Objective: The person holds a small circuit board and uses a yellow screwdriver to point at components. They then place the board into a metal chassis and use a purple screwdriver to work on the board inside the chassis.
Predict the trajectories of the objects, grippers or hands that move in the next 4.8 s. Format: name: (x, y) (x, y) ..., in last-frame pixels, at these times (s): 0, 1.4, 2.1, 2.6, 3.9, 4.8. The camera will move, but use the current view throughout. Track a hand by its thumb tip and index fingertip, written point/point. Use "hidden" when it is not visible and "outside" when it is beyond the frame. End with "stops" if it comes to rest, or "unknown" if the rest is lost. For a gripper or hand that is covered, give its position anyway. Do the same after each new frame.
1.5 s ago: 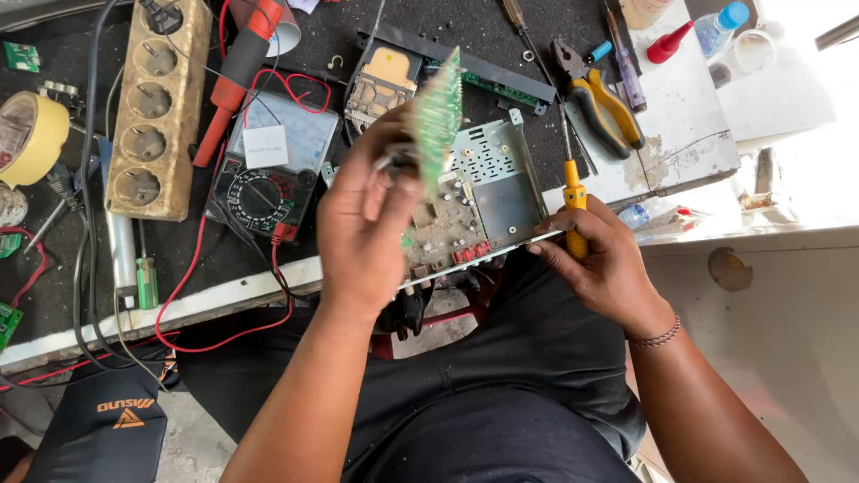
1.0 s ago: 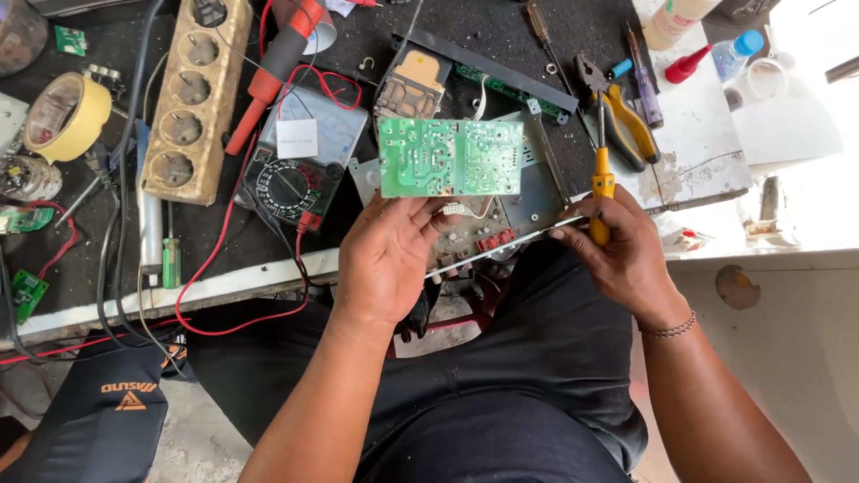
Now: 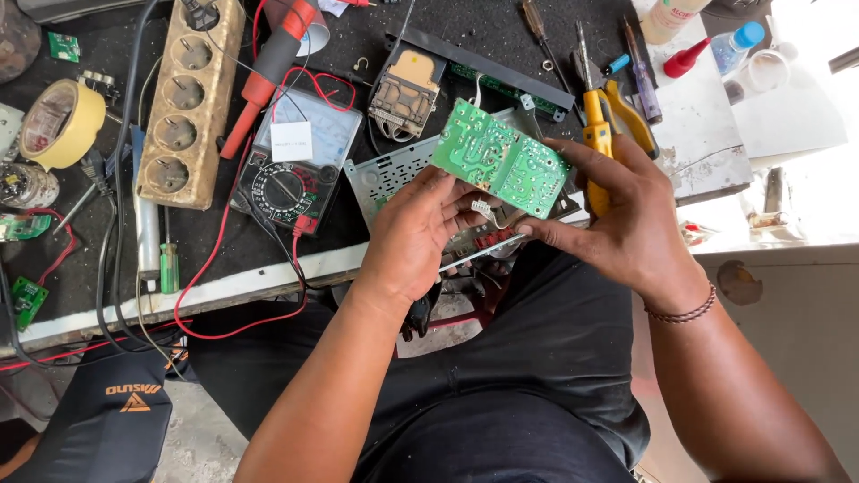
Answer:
small green and brown circuit board: (501, 158) (486, 141) (488, 151) (493, 152) (535, 219) (520, 214)
yellow screwdriver: (595, 123) (598, 185) (553, 192) (622, 179) (655, 190) (675, 182)
left hand: (451, 178)/(468, 172) (480, 178)/(443, 145) (481, 180)/(448, 152) (480, 192)/(446, 146) (471, 256)/(476, 194) (457, 215)/(456, 167)
right hand: (526, 233)/(553, 140) (590, 236)/(617, 169) (563, 238)/(568, 178) (602, 231)/(629, 174) (590, 223)/(608, 203) (582, 241)/(607, 205)

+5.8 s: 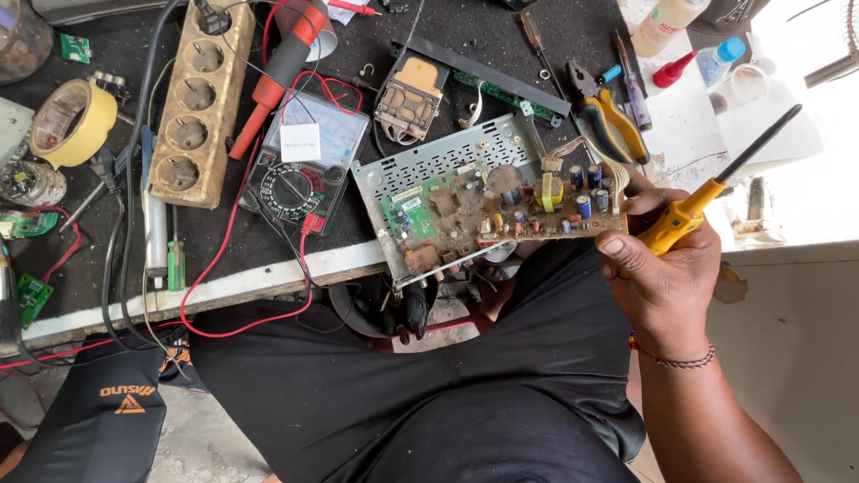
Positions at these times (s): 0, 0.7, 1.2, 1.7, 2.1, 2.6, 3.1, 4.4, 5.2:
small green and brown circuit board: (554, 205) (561, 213) (553, 217) (527, 228) (498, 225) (500, 233) (485, 227) (533, 223) (545, 216)
yellow screwdriver: (705, 196) (714, 209) (702, 210) (694, 223) (627, 218) (621, 207) (666, 235) (656, 203) (679, 204)
right hand: (604, 236)/(632, 213) (611, 249)/(636, 222) (600, 250)/(631, 225) (582, 279)/(636, 228) (544, 267)/(573, 211) (566, 233)/(575, 226) (580, 251)/(605, 246) (592, 230)/(589, 225) (609, 226)/(615, 218)

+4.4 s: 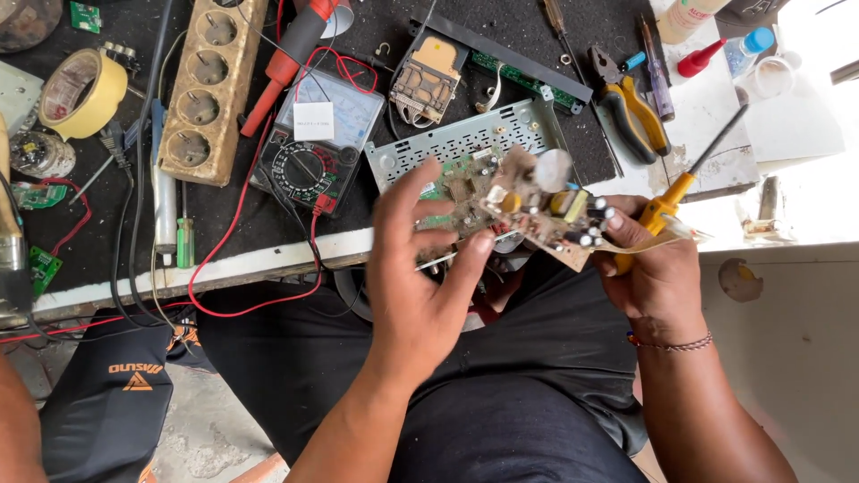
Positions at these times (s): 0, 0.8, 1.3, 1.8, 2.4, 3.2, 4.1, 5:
small green and brown circuit board: (548, 208) (560, 201) (546, 206) (530, 227) (514, 227) (541, 224) (523, 227) (503, 241)
yellow screwdriver: (678, 189) (702, 191) (693, 196) (688, 212) (673, 206) (673, 201) (673, 234) (630, 263)
right hand: (610, 216)/(606, 212) (627, 213)/(633, 205) (618, 218)/(621, 210) (607, 235)/(615, 237) (596, 227)/(592, 225) (610, 219)/(608, 206) (598, 256)/(603, 241) (552, 267)/(554, 262)

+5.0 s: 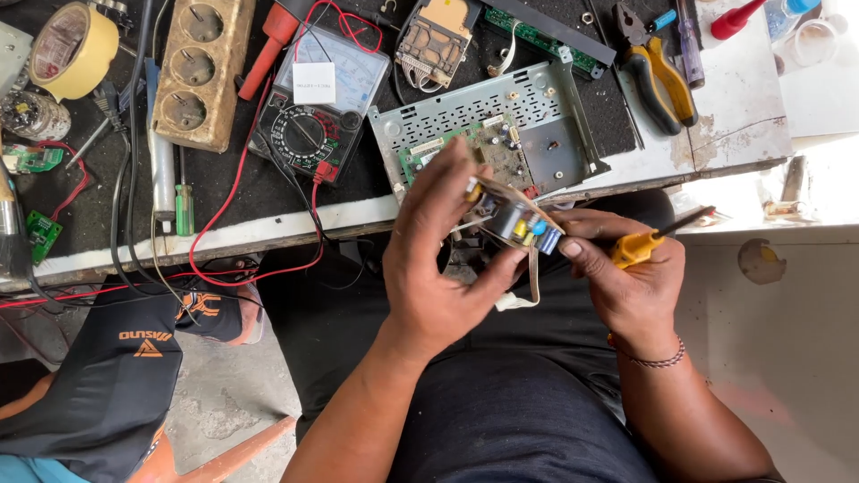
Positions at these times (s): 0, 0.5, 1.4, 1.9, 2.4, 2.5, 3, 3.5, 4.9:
small green and brown circuit board: (513, 215) (531, 231) (516, 215) (519, 222) (518, 223) (519, 223) (527, 200) (528, 202) (534, 206)
yellow screwdriver: (648, 241) (645, 227) (659, 238) (663, 241) (664, 242) (663, 242) (650, 206) (657, 197) (675, 260)
left hand: (516, 240)/(468, 166) (525, 252)/(508, 209) (518, 248)/(469, 170) (517, 247)/(480, 176) (517, 249)/(479, 180) (519, 248)/(477, 178) (504, 234)/(472, 171) (522, 247)/(466, 155) (518, 255)/(490, 146)
right hand: (563, 244)/(567, 239) (564, 239)/(565, 224) (560, 249)/(567, 256) (561, 251)/(573, 247) (560, 255)/(574, 247) (561, 255)/(577, 244) (579, 236)/(579, 227) (600, 239)/(594, 224) (573, 284)/(583, 254)

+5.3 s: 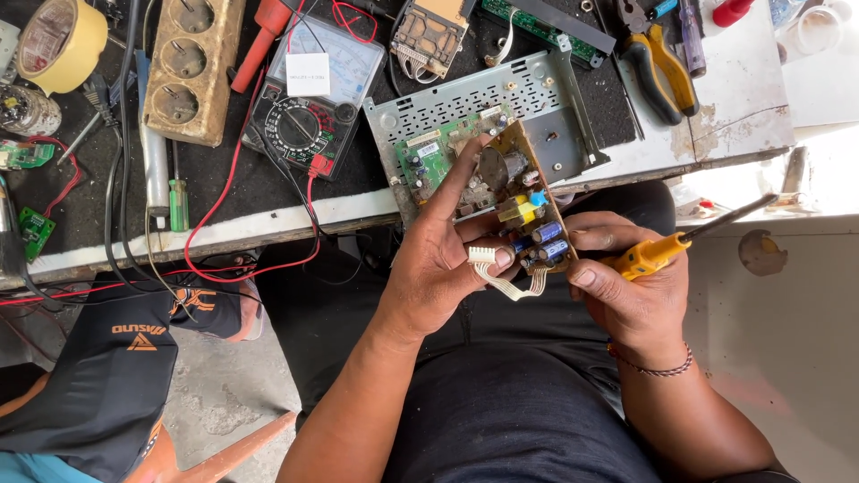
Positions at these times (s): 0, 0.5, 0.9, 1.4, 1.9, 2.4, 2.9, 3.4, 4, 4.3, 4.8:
small green and brown circuit board: (529, 199) (528, 197) (530, 195) (525, 199) (526, 198) (525, 204) (518, 210) (512, 206) (542, 194) (543, 191) (555, 184)
yellow screwdriver: (671, 246) (671, 243) (675, 241) (664, 249) (660, 246) (660, 233) (639, 256) (637, 246) (649, 270) (651, 254) (646, 259)
left hand: (509, 249)/(479, 141) (513, 259)/(476, 139) (507, 262)/(476, 140) (503, 262)/(485, 150) (503, 257)/(488, 147) (497, 249)/(491, 150) (476, 255)/(494, 151) (479, 257)/(478, 145) (481, 242)/(506, 171) (483, 236)/(505, 168) (487, 227)/(512, 170)
right hand: (570, 268)/(575, 245) (572, 266)/(576, 248) (578, 264)/(582, 243) (561, 283)/(574, 249) (566, 282)/(573, 247) (567, 272)/(576, 241) (538, 295)/(556, 260) (536, 289)/(557, 255) (535, 289)/(567, 258) (538, 285)/(570, 252) (533, 281)/(572, 253)

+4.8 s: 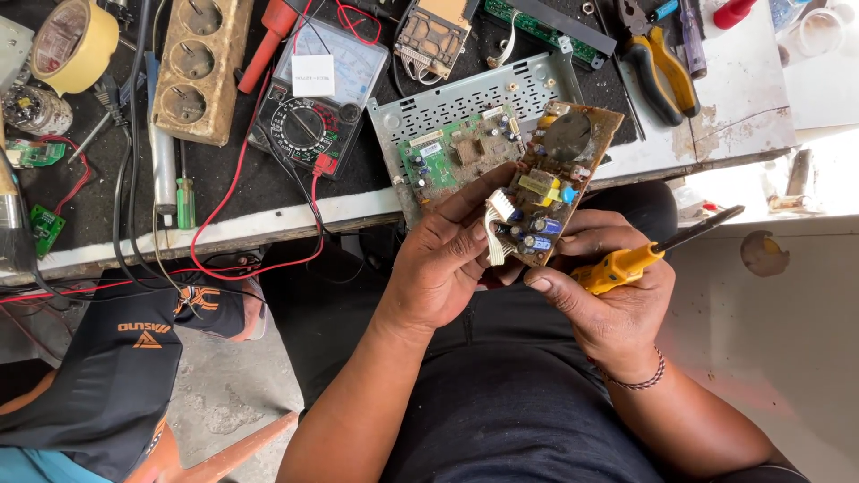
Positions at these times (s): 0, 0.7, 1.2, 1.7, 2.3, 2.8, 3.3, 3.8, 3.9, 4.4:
small green and brown circuit board: (554, 182) (550, 177) (510, 183) (504, 188) (505, 182) (503, 180) (503, 180) (519, 182) (525, 178) (552, 160)
yellow screwdriver: (644, 256) (637, 251) (619, 210) (611, 203) (606, 192) (603, 192) (600, 193) (610, 194) (623, 188) (665, 170)
left hand: (488, 224)/(513, 169) (481, 227)/(503, 165) (494, 243)/(469, 168) (496, 249)/(461, 180) (500, 247)/(458, 179) (502, 248)/(459, 176) (502, 251)/(458, 177) (497, 245)/(471, 177) (500, 243)/(477, 174) (472, 233)/(449, 181)
right hand: (533, 278)/(571, 250) (533, 273)/(566, 250) (541, 256)/(554, 228) (546, 255)/(550, 224) (548, 249)/(544, 223) (548, 247)/(545, 221) (548, 249)/(542, 223) (548, 250)/(560, 220) (554, 243)/(566, 216) (600, 211)/(602, 187)

